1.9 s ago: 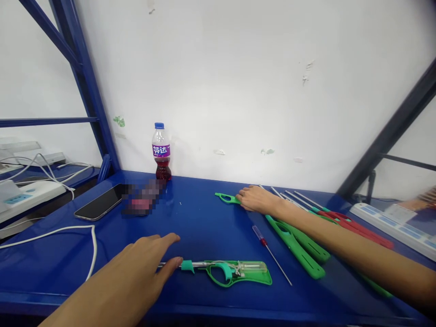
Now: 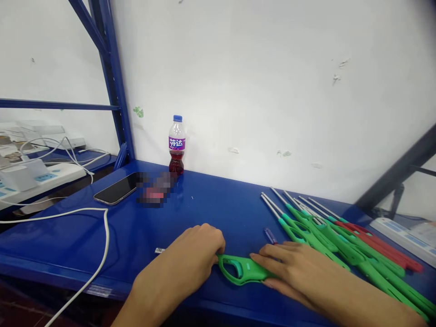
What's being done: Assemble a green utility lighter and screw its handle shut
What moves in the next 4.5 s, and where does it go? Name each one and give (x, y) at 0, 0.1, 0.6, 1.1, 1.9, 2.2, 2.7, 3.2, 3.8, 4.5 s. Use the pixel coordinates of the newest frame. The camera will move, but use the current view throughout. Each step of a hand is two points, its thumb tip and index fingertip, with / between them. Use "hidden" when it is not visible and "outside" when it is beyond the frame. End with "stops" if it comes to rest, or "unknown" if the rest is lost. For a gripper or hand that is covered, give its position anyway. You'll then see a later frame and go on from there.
green utility lighter body with metal nozzle: (232, 268) (232, 268) (233, 269) (232, 268) (233, 268) (234, 268) (234, 268) (231, 262) (234, 256) (232, 263)
left hand: (208, 254)/(218, 262) (207, 254)/(218, 263) (210, 252)/(221, 264) (208, 254)/(219, 265) (204, 257)/(219, 264) (204, 256)/(220, 262) (207, 257)/(219, 263) (203, 252)/(219, 257) (197, 238)/(205, 238) (195, 248)/(203, 249)
right hand: (262, 282)/(250, 262) (261, 281)/(249, 262) (263, 279)/(251, 262) (263, 278)/(249, 261) (264, 275)/(248, 262) (266, 284)/(250, 257) (263, 280)/(251, 256) (260, 280)/(248, 261) (263, 281)/(252, 248) (260, 283)/(247, 256)

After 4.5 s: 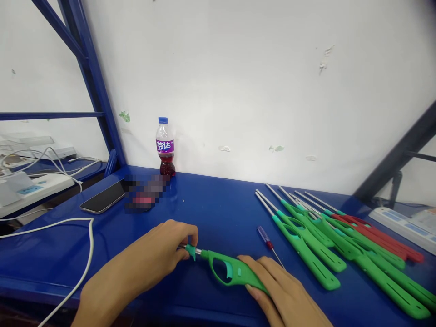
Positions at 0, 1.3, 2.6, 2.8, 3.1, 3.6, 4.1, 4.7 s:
green utility lighter body with metal nozzle: (222, 267) (220, 269) (236, 273) stops
green lighter handle cover: (243, 272) (240, 274) (255, 280) (256, 280) (255, 279) (254, 276) (253, 275) (254, 271)
left hand: (183, 254)/(192, 254) (194, 252)/(203, 257) (212, 268)/(221, 271) (211, 269)/(220, 270) (214, 261)/(217, 269) (212, 258)/(214, 268) (210, 259)/(213, 274) (214, 260)/(225, 264)
right hand: (252, 287)/(238, 259) (248, 285)/(237, 258) (244, 285)/(238, 266) (244, 284)/(238, 268) (243, 285)/(239, 267) (246, 285)/(242, 264) (245, 285)/(242, 265) (252, 285)/(244, 267)

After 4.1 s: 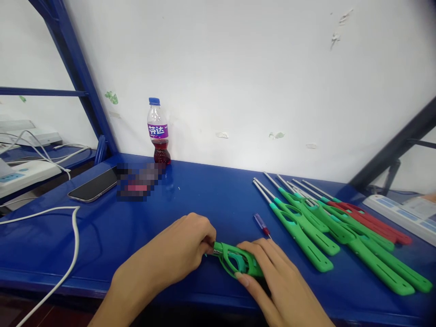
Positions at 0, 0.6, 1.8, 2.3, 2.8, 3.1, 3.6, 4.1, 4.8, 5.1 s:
left hand: (206, 246)/(208, 261) (210, 247)/(221, 250) (202, 249)/(210, 264) (204, 246)/(220, 249) (205, 246)/(219, 248) (205, 248)/(219, 249) (203, 247)/(220, 250) (208, 253)/(220, 250) (210, 250)/(218, 256) (206, 249)/(215, 254)
right hand: (241, 270)/(237, 251) (247, 270)/(240, 253) (242, 276)/(237, 253) (237, 275)/(231, 249) (238, 274)/(229, 249) (238, 275)/(229, 249) (237, 271)/(228, 249) (236, 268)/(227, 247) stops

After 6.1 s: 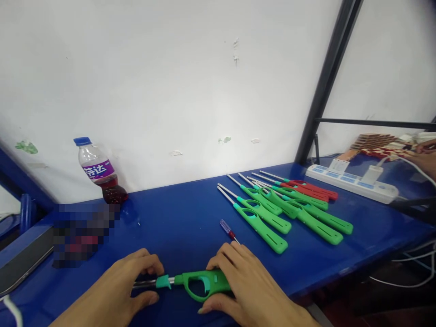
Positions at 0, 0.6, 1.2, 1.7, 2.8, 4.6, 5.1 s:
green utility lighter body with metal nozzle: (198, 284) (205, 277) (206, 275) (206, 283) (201, 277) (209, 244) (206, 252)
green lighter handle cover: (218, 282) (225, 278) (225, 278) (225, 287) (221, 280) (222, 258) (215, 269)
left hand: (154, 294)/(163, 277) (172, 271)/(181, 266) (180, 265)/(190, 276) (174, 270)/(188, 281) (178, 266)/(191, 272) (161, 246)/(157, 230) (155, 261)/(167, 241)
right hand: (197, 317)/(209, 278) (200, 308)/(213, 277) (204, 299)/(212, 272) (205, 322)/(213, 274) (208, 296)/(208, 263) (224, 264)/(220, 245) (219, 269)/(213, 256)

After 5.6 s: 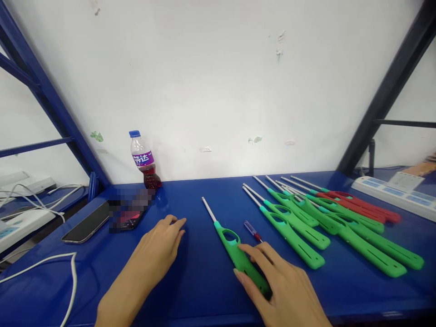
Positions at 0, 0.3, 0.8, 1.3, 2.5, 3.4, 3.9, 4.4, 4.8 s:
green utility lighter body with metal nozzle: (230, 242) (228, 243) (218, 248) (218, 246) (206, 250) (200, 254) stops
green lighter handle cover: (240, 260) (239, 259) (233, 262) (233, 259) (227, 255) (227, 261) stops
small screwdriver with purple and red handle: (257, 236) (257, 236) (257, 236) (257, 236) (250, 214) (259, 211) stops
tiny silver screw: (171, 210) (171, 210) (171, 210) hidden hidden hidden (239, 240) (240, 242) (242, 243)
left hand: (178, 229)/(185, 223) (187, 235)/(183, 233) (163, 227)/(168, 228) (181, 236)/(176, 236) (216, 259)/(224, 270) (234, 238)/(235, 250) (234, 240)/(236, 251) (233, 241)/(235, 253) (234, 242)/(237, 255)
right hand: (242, 267)/(239, 249) (244, 266)/(236, 252) (238, 274)/(234, 256) (257, 254)/(250, 247) (246, 213)/(248, 217) (265, 205)/(269, 188) stops

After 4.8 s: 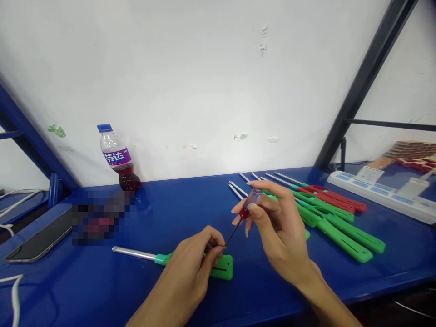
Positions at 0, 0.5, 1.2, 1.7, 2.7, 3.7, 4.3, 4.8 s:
green lighter handle cover: (211, 266) (206, 263) (206, 263) (207, 264) (203, 261) stops
small screwdriver with purple and red handle: (244, 213) (241, 217) (234, 230) (231, 230) (228, 234) (230, 234) stops
left hand: (218, 245)/(221, 258) (222, 250)/(224, 262) (224, 259)/(228, 270) (220, 277)/(229, 257) (228, 245)/(231, 257) (228, 245)/(234, 255) (227, 245)/(233, 258) (228, 246)/(231, 264)
right hand: (250, 206)/(249, 187) (240, 211)/(244, 191) (223, 228)/(230, 216) (220, 234)/(215, 220) (230, 225)/(212, 215) (226, 224)/(221, 217) (234, 220)/(217, 208) (239, 217)/(220, 211)

